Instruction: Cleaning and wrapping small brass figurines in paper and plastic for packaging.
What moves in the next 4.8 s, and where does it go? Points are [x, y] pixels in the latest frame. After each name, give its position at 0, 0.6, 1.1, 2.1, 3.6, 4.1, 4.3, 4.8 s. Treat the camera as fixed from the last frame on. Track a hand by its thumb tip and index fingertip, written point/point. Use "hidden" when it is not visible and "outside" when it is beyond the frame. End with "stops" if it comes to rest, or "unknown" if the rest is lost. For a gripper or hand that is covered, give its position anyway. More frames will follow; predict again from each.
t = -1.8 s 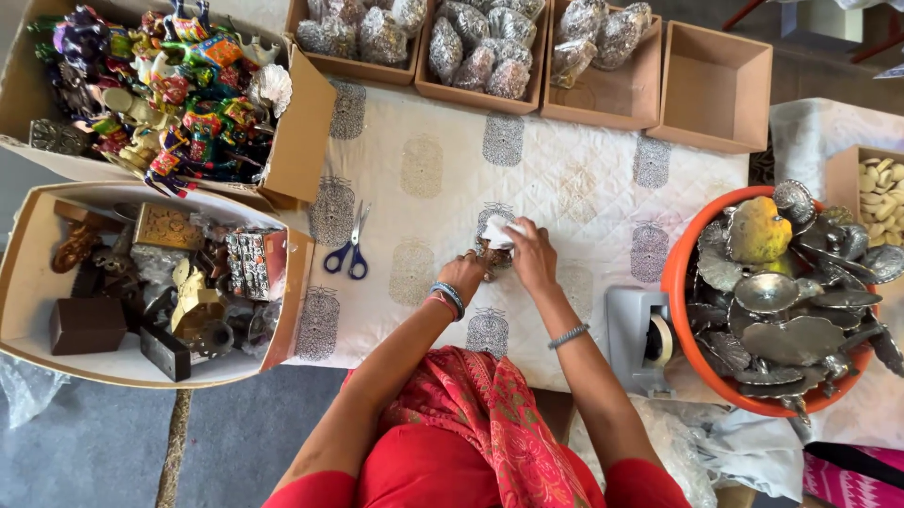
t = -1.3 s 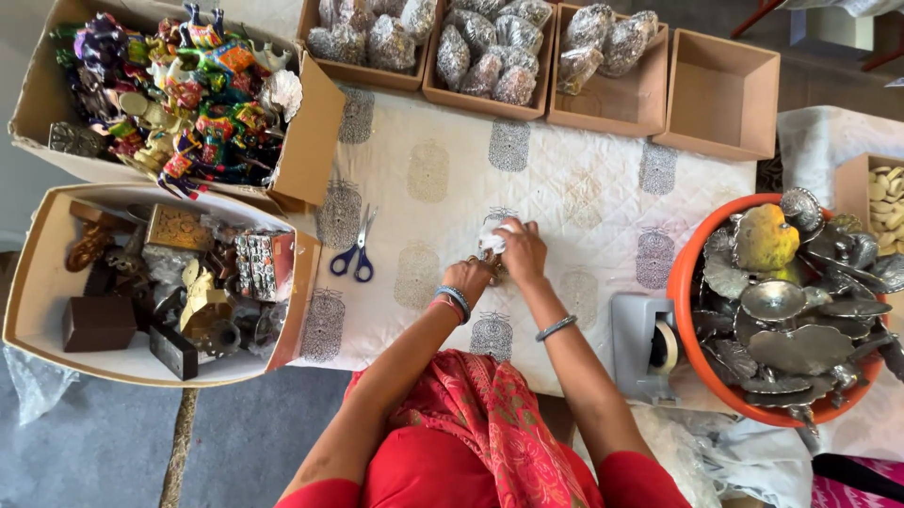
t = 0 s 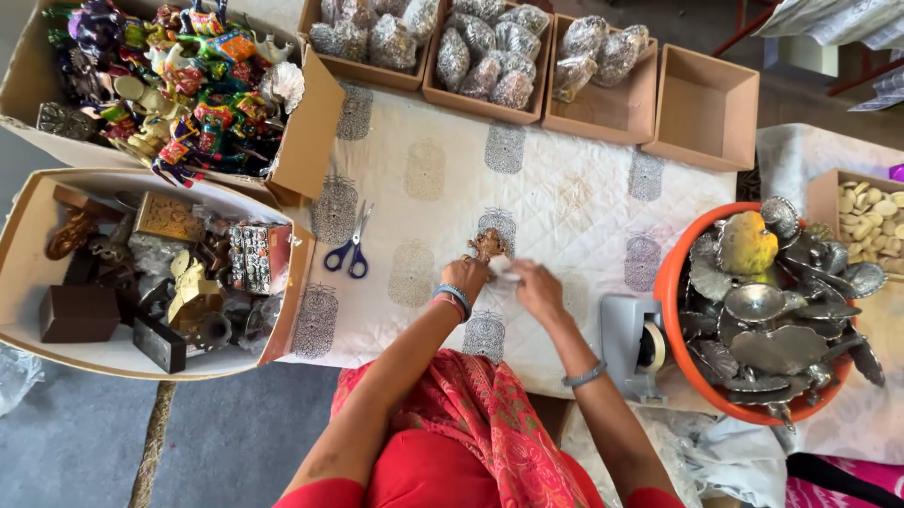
white wiping cloth: [503, 268] [481, 228] [481, 232] [501, 272] [523, 254] [512, 274] [490, 253] [544, 300]
left hand: [479, 273]/[473, 273] [483, 274]/[476, 276] [490, 274]/[473, 274] [470, 273]/[470, 268] [471, 274]/[472, 273] [472, 274]/[469, 271] [471, 274]/[470, 272] [481, 293]/[473, 261]
right hand: [526, 280]/[504, 266] [499, 239]/[480, 239] [502, 242]/[482, 234] [520, 286]/[501, 271] [529, 270]/[524, 252] [522, 289]/[512, 271] [513, 274]/[497, 252] [546, 312]/[537, 291]

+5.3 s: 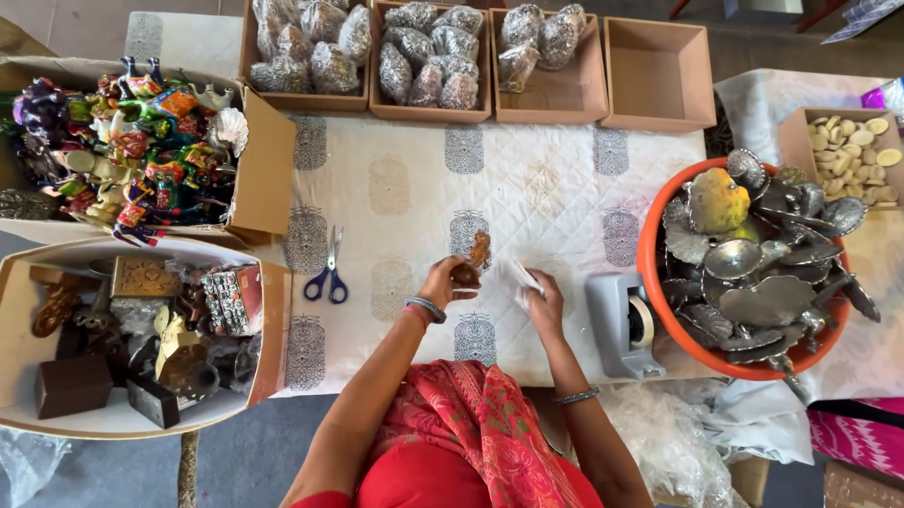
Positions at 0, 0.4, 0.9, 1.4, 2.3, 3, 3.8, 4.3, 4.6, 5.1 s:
small copper-colored figurine: [473, 261] [444, 279] [445, 277] [457, 267] [456, 274] [456, 263] [451, 278] [459, 257] [461, 257] [444, 242]
white wiping cloth: [527, 279] [459, 260] [452, 249] [466, 244] [453, 258] [471, 244] [455, 261] [473, 270] [486, 284] [463, 225]
left hand: [459, 259]/[466, 265] [424, 255]/[445, 271] [422, 254]/[445, 264] [440, 259]/[443, 264] [460, 296]/[439, 271] [457, 295]/[436, 267] [457, 296]/[437, 270] [458, 296]/[438, 266] [465, 285]/[442, 265] [413, 243]/[445, 262]
right hand: [528, 289]/[523, 269] [472, 282]/[459, 257] [469, 273]/[454, 250] [485, 269]/[468, 243] [477, 279]/[456, 262] [489, 269]/[475, 245] [477, 279]/[456, 262] [483, 300]/[469, 271] [494, 306]/[485, 284] [476, 237]/[465, 210]

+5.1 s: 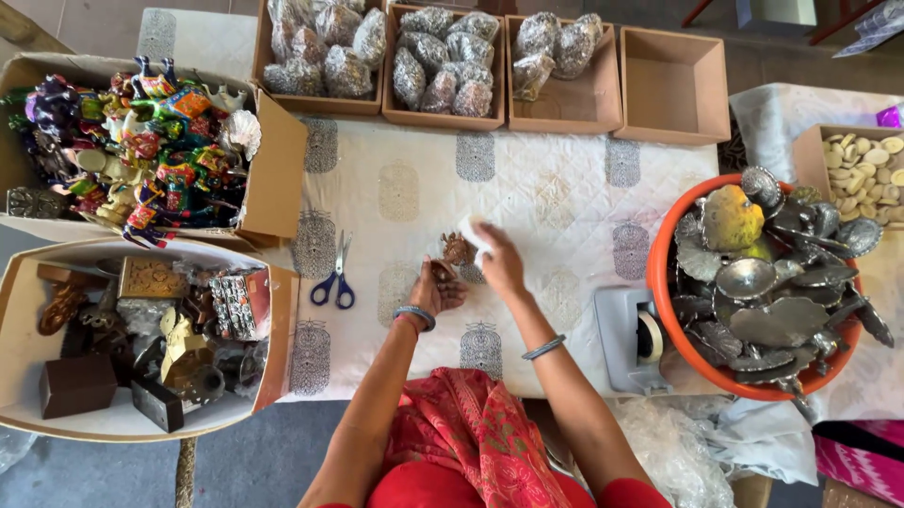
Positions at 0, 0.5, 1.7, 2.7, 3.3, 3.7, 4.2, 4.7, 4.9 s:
white wiping cloth: [476, 238] [463, 234] [470, 264] [462, 245] [455, 260] [473, 311] [476, 279] [465, 284] [467, 291]
left hand: [424, 254]/[455, 274] [427, 253]/[453, 268] [444, 264]/[447, 256] [457, 277]/[451, 261] [456, 275]/[450, 260] [451, 272]/[448, 257] [450, 266]/[449, 258] [463, 290]/[460, 278] [455, 292]/[457, 274]
right hand: [489, 250]/[478, 224] [479, 251]/[463, 229] [484, 291]/[474, 262] [485, 257]/[461, 245] [479, 277]/[456, 265] [485, 313]/[469, 298] [484, 304]/[471, 280] [481, 294]/[466, 274] [485, 302]/[471, 283]

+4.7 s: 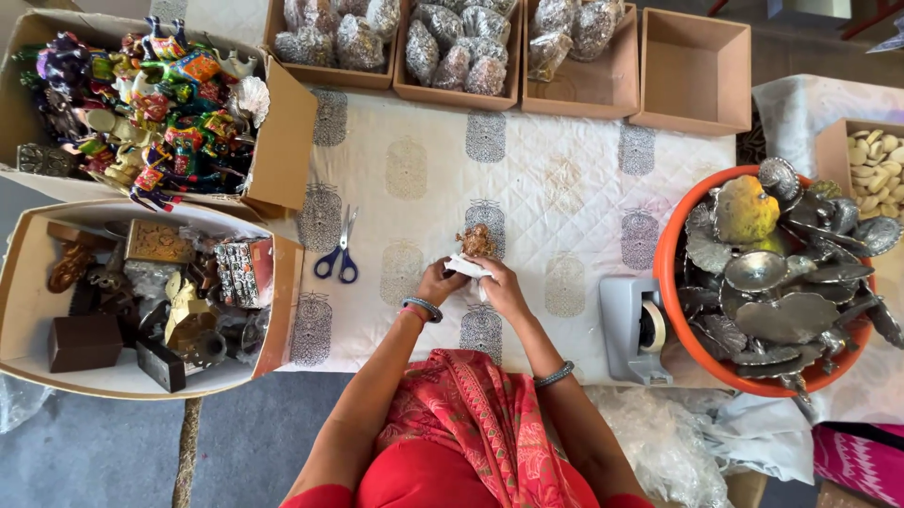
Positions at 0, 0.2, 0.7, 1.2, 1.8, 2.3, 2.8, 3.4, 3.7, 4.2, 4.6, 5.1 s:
white wiping cloth: [469, 268] [470, 275] [482, 271] [465, 279] [495, 276] [492, 258] [515, 234] [506, 225] [496, 258] [479, 214] [480, 223] [478, 222]
left hand: [466, 274]/[464, 262] [458, 276]/[461, 258] [458, 277]/[466, 260] [455, 270]/[461, 255] [466, 267]/[464, 229] [466, 262]/[466, 232] [465, 264]/[476, 245] [462, 273]/[469, 234] stops
right hand: [484, 279]/[470, 258] [488, 287]/[474, 268] [489, 284]/[481, 259] [485, 310]/[472, 283] [499, 290]/[493, 268] [498, 266]/[499, 252] [519, 243]/[519, 220] [514, 241]/[506, 222] [504, 269]/[493, 248] [497, 222]/[476, 217] stops

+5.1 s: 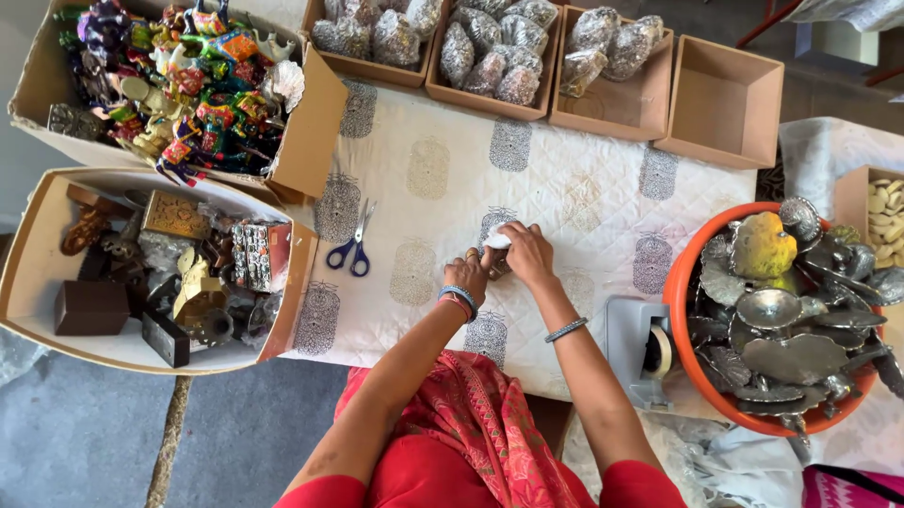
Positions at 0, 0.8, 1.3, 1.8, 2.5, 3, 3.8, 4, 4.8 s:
small copper-colored figurine: [494, 260] [513, 267] [498, 266] [494, 268] [489, 272] [487, 263] stops
white wiping cloth: [497, 237] [548, 317] [540, 312] [487, 277] [509, 259] [500, 271] [512, 288] [508, 260] [501, 253]
left hand: [474, 283]/[485, 246] [490, 301]/[502, 254] [485, 257]/[490, 264] [489, 291]/[482, 279] [488, 285]/[484, 277] [485, 281]/[483, 276] stops
right hand: [515, 246]/[497, 236] [550, 323]/[543, 304] [551, 324]/[546, 305] [509, 297]/[499, 273] [518, 272]/[510, 249] [511, 287]/[498, 264] [520, 301]/[510, 286] [518, 281]/[514, 254] [512, 275]/[509, 248]

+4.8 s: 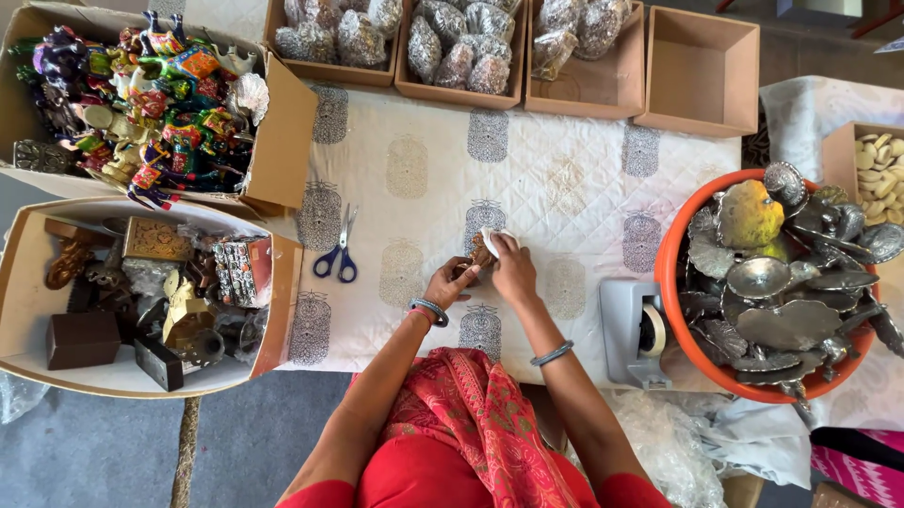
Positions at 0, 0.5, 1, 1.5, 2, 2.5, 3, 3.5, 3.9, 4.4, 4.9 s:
white wiping cloth: [490, 241] [505, 257] [488, 291] [486, 267] [481, 272] [499, 296] [496, 248] [498, 245] [491, 241] [500, 290] [528, 295]
left hand: [476, 268]/[473, 262] [474, 267]/[472, 262] [474, 266]/[471, 262] [477, 271]/[470, 264] [479, 273]/[471, 260] [475, 268]/[472, 260] [476, 268]/[471, 261] [475, 269]/[472, 261] [476, 269]/[471, 261] [479, 273]/[470, 262] [474, 292]/[470, 260]
right hand: [503, 263]/[498, 235] [512, 279]/[507, 252] [495, 302]/[489, 279] [493, 293]/[478, 270] [493, 285]/[486, 260] [502, 309]/[495, 287] [508, 266]/[492, 239] [514, 259]/[500, 237] [504, 259]/[491, 235] [514, 304]/[507, 285] [533, 302]/[529, 286]

